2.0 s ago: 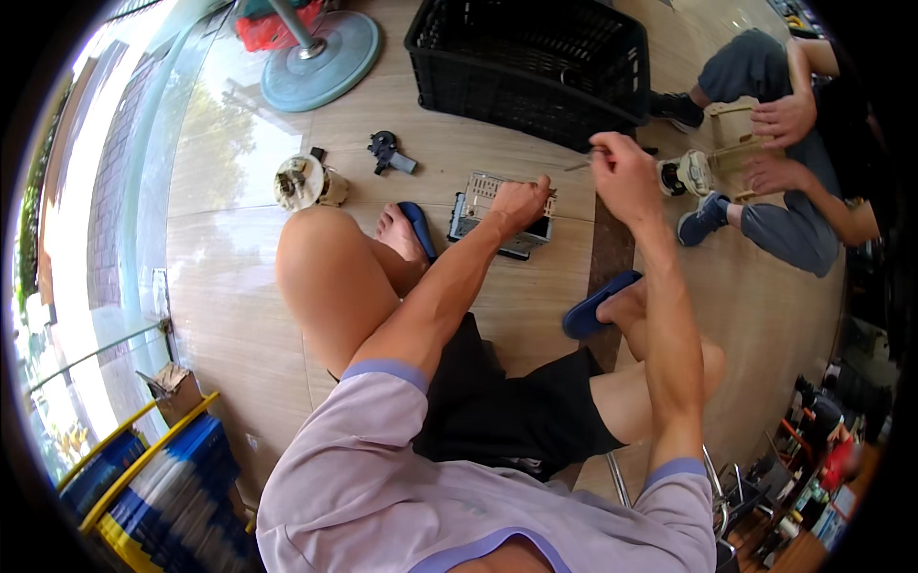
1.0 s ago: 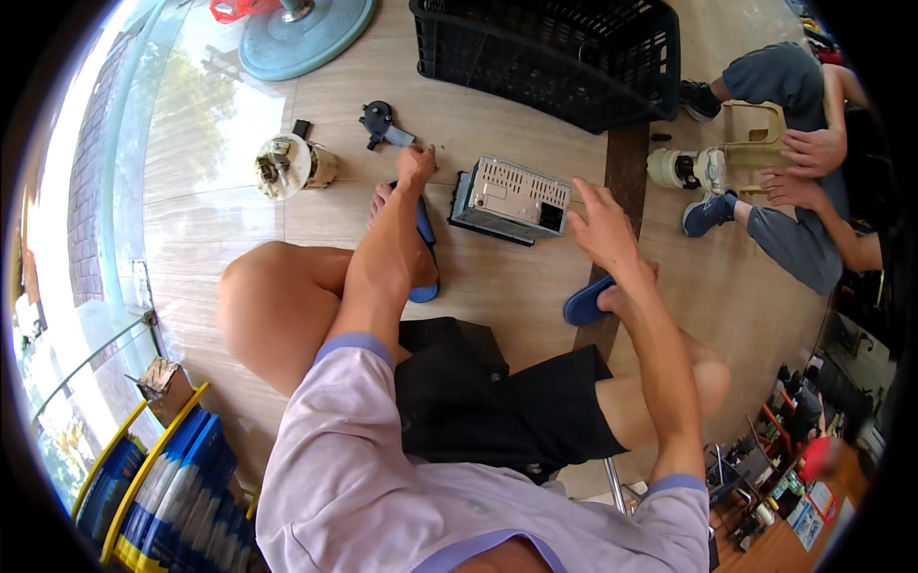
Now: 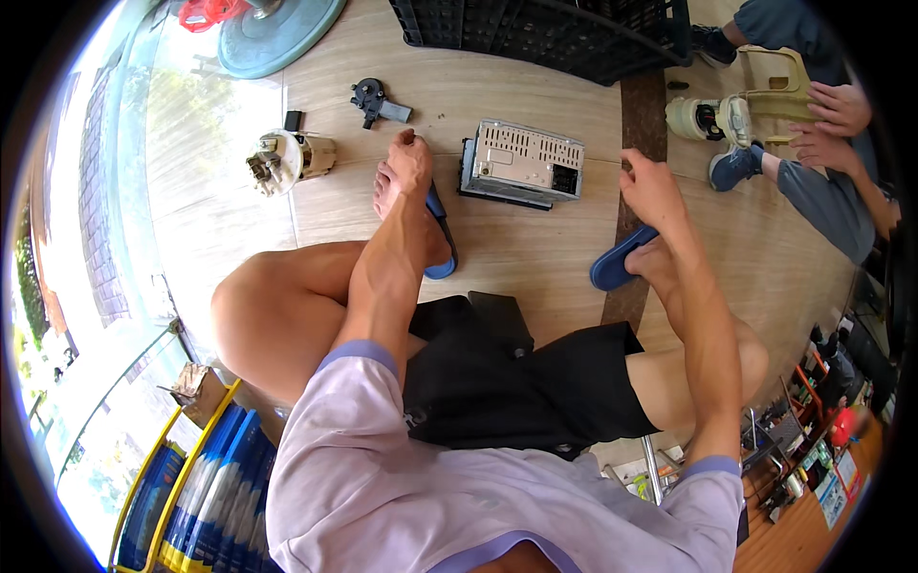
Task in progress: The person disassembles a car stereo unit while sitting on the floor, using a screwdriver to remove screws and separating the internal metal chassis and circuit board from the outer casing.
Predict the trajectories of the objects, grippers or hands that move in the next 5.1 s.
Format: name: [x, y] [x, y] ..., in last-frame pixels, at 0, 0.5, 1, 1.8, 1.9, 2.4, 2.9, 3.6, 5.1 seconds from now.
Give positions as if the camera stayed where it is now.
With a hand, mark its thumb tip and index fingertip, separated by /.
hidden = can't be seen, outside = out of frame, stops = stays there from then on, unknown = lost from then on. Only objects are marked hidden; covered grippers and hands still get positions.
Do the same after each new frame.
car stereo unit: [522, 165] [527, 167] [534, 186] [529, 208] [534, 207] [532, 211] [532, 208] [510, 221] [492, 223]
red-handled screwdriver: hidden [601, 217] [605, 257] [560, 277] [546, 280] [537, 281] [543, 260] [551, 255] hidden
flat metal cover with black strip: hidden hidden hidden [565, 249] [574, 247] [558, 242] [556, 241] [543, 257] [526, 234]
left hand: [416, 137]/[412, 132] [510, 113]/[491, 126] [493, 142]/[496, 139] [479, 200]/[463, 191] [489, 179]/[474, 171] [538, 178]/[518, 161] [521, 173]/[494, 168] [502, 167]/[478, 170] [518, 171]/[504, 159]
right hand: [623, 178]/[623, 157] [572, 148]/[568, 170] [564, 181]/[566, 177] [567, 225]/[570, 230] [558, 225]/[556, 232] [546, 231]/[547, 239] [557, 211]/[559, 222] [538, 201]/[546, 210] [513, 202]/[521, 189]

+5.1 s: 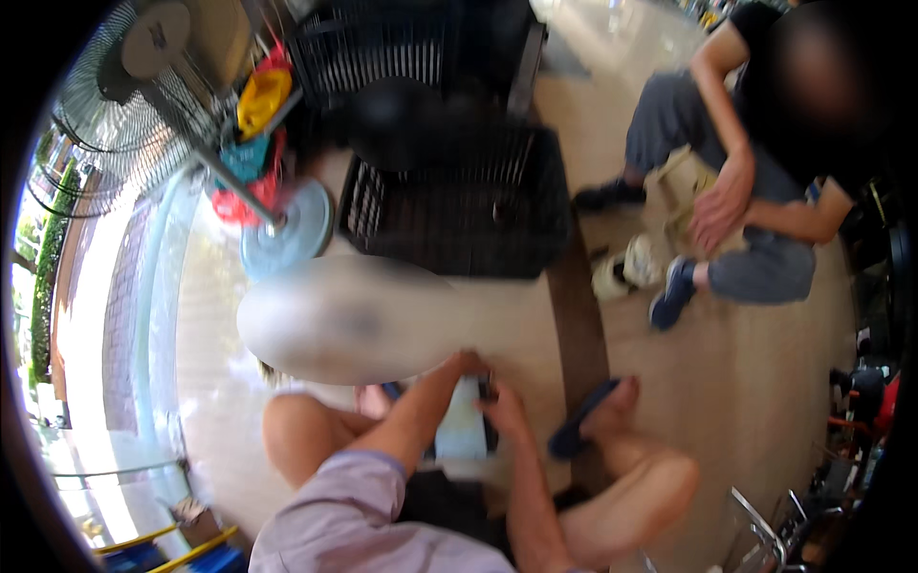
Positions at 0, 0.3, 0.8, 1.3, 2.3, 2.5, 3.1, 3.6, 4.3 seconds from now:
red-handled screwdriver: hidden hidden hidden [569, 416] [552, 434] [559, 432] hidden hidden hidden
flat metal cover with black strip: [462, 420] [461, 413] [440, 419] [567, 363] [554, 384] [549, 383] [527, 397] stops
left hand: [492, 374]/[481, 365] [461, 341]/[449, 347] [392, 285]/[382, 271] [411, 352]/[402, 313] [433, 369]/[418, 330] [427, 370]/[414, 330] [411, 386]/[408, 346] [385, 384]/[380, 348] [410, 380]/[400, 354]
right hand: [475, 400]/[483, 390] [478, 396]/[485, 388] [466, 385]/[472, 374] [593, 368]/[594, 372] [570, 406]/[565, 406] [566, 409]/[564, 410] [482, 417]/[507, 404] stops

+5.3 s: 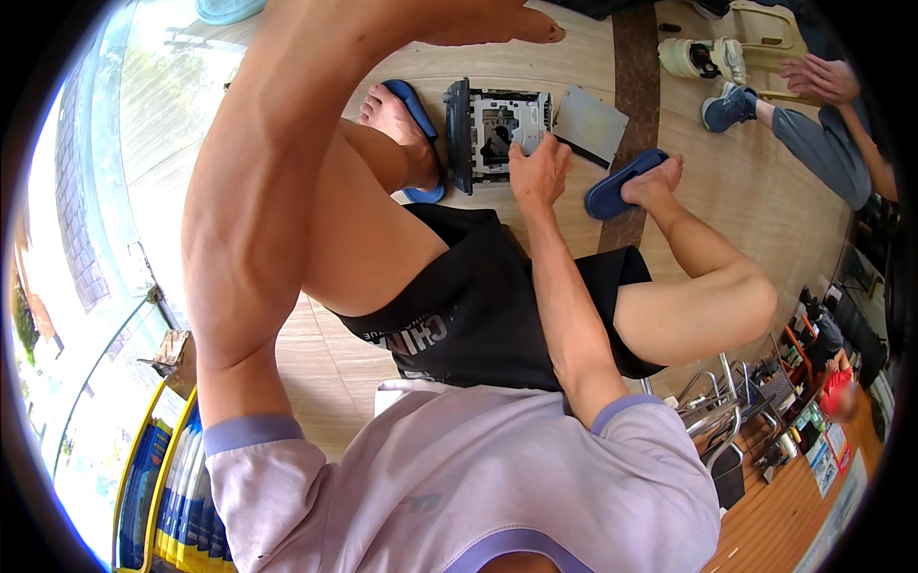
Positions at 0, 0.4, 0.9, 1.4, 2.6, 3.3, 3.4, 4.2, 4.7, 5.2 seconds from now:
red-handled screwdriver: hidden [511, 203] [499, 193] [497, 198] [513, 196] [765, 211] [761, 198] [780, 187] [772, 172] [725, 151]
metal frame bracket: [506, 132] [506, 132] [506, 132] [506, 132] [506, 132] [508, 131] [506, 130] [553, 134] [642, 103] [759, 22]
left hand: [549, 25]/outside [553, 30]/outside [569, 25]/outside [542, 16]/outside [505, 63]/[488, 33] [533, 124]/[509, 139] [526, 121]/[506, 136] [567, 106]/[555, 123] [654, 83]/[617, 97] [664, 106]/[597, 39]
right hand: [518, 150]/[548, 141] [475, 139]/[478, 144] [471, 130]/[471, 141] [472, 133]/[472, 146] [485, 135]/[487, 132] [808, 146]/[798, 119] [804, 128]/[788, 110] [797, 110]/[784, 95] [769, 91]/[759, 84] [707, 50]/[687, 42]

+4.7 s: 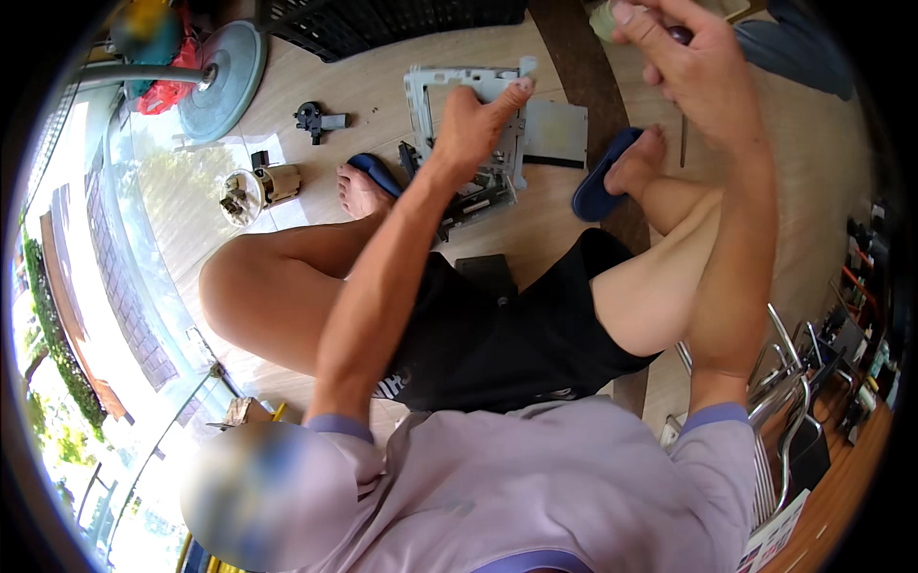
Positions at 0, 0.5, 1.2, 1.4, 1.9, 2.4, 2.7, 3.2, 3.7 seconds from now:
red-handled screwdriver: [683, 100] [617, 108] [605, 108] [654, 90] [673, 119] [663, 101] [681, 107] hidden hidden
metal frame bracket: [468, 122] [342, 40] [330, 73] [322, 80] [368, 93] [388, 98] [388, 102] [398, 103] [398, 103]
left hand: [524, 77]/[513, 106] [483, 112]/[420, 80] [407, 105]/[363, 90] [384, 89]/[344, 85] [416, 100]/[383, 96] [425, 101]/[396, 100] [418, 101]/[390, 99] [460, 184]/[459, 172] [452, 196]/[455, 181]
right hand: [616, 5]/[615, 6] [526, 14]/[523, 16] [522, 9]/[515, 8] outside/[589, 2] [626, 32]/[625, 31] [602, 32]/[606, 30] [607, 25]/[616, 25] [586, 43]/[595, 36] [612, 64]/[618, 46]

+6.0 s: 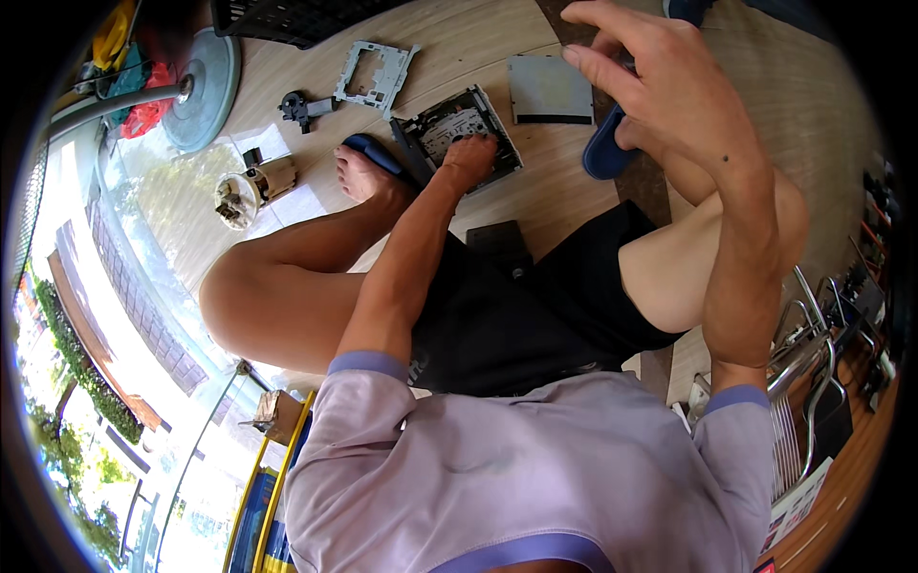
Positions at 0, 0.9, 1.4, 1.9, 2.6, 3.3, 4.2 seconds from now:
narrow dark strip part: hidden hidden hidden [491, 133] [389, 82] [438, 85] [438, 85]
left hand: [489, 164]/[487, 147] [487, 162]/[481, 152] [479, 154]/[474, 140] [498, 145]/[491, 129] [388, 73]/[390, 63] [448, 81]/[446, 75] [469, 150]/[462, 106]
right hand: [579, 53]/[580, 17] [582, 52]/[582, 17] [585, 52]/[587, 20] [592, 62]/[603, 45] [577, 58]/[566, 22] [605, 50]/[608, 16] [589, 58]/[582, 20]

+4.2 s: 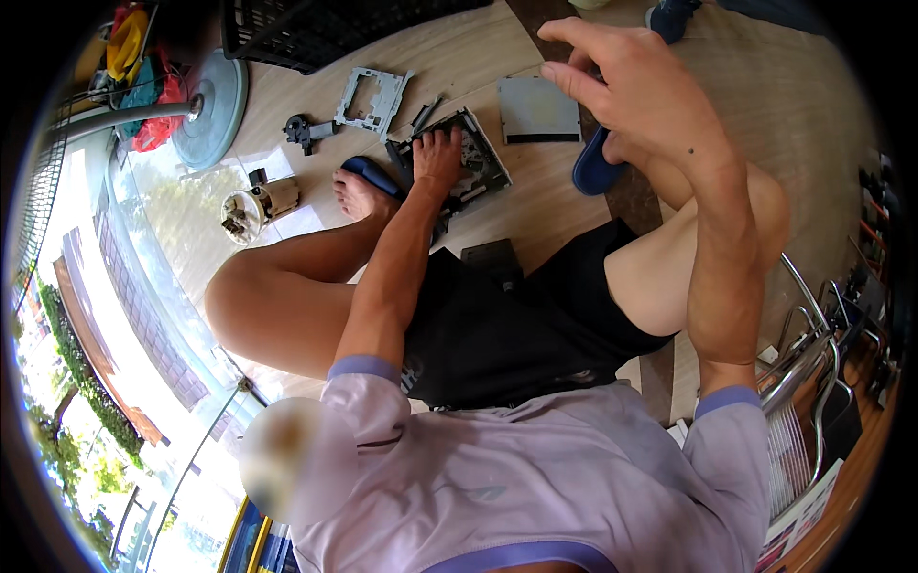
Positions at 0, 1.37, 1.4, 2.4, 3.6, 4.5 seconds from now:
red-handled screwdriver: hidden hidden hidden [550, 61] [591, 62] [562, 76]
metal CD mechanism plate: [462, 158] [386, 80] [358, 70] [201, 1] hidden outside
left hand: [463, 171]/[455, 128] [409, 78]/[409, 81] [398, 66]/[403, 68] outside outside outside
right hand: [551, 68]/[546, 35] [542, 43]/[539, 11] [539, 41]/[534, 8] outside unknown

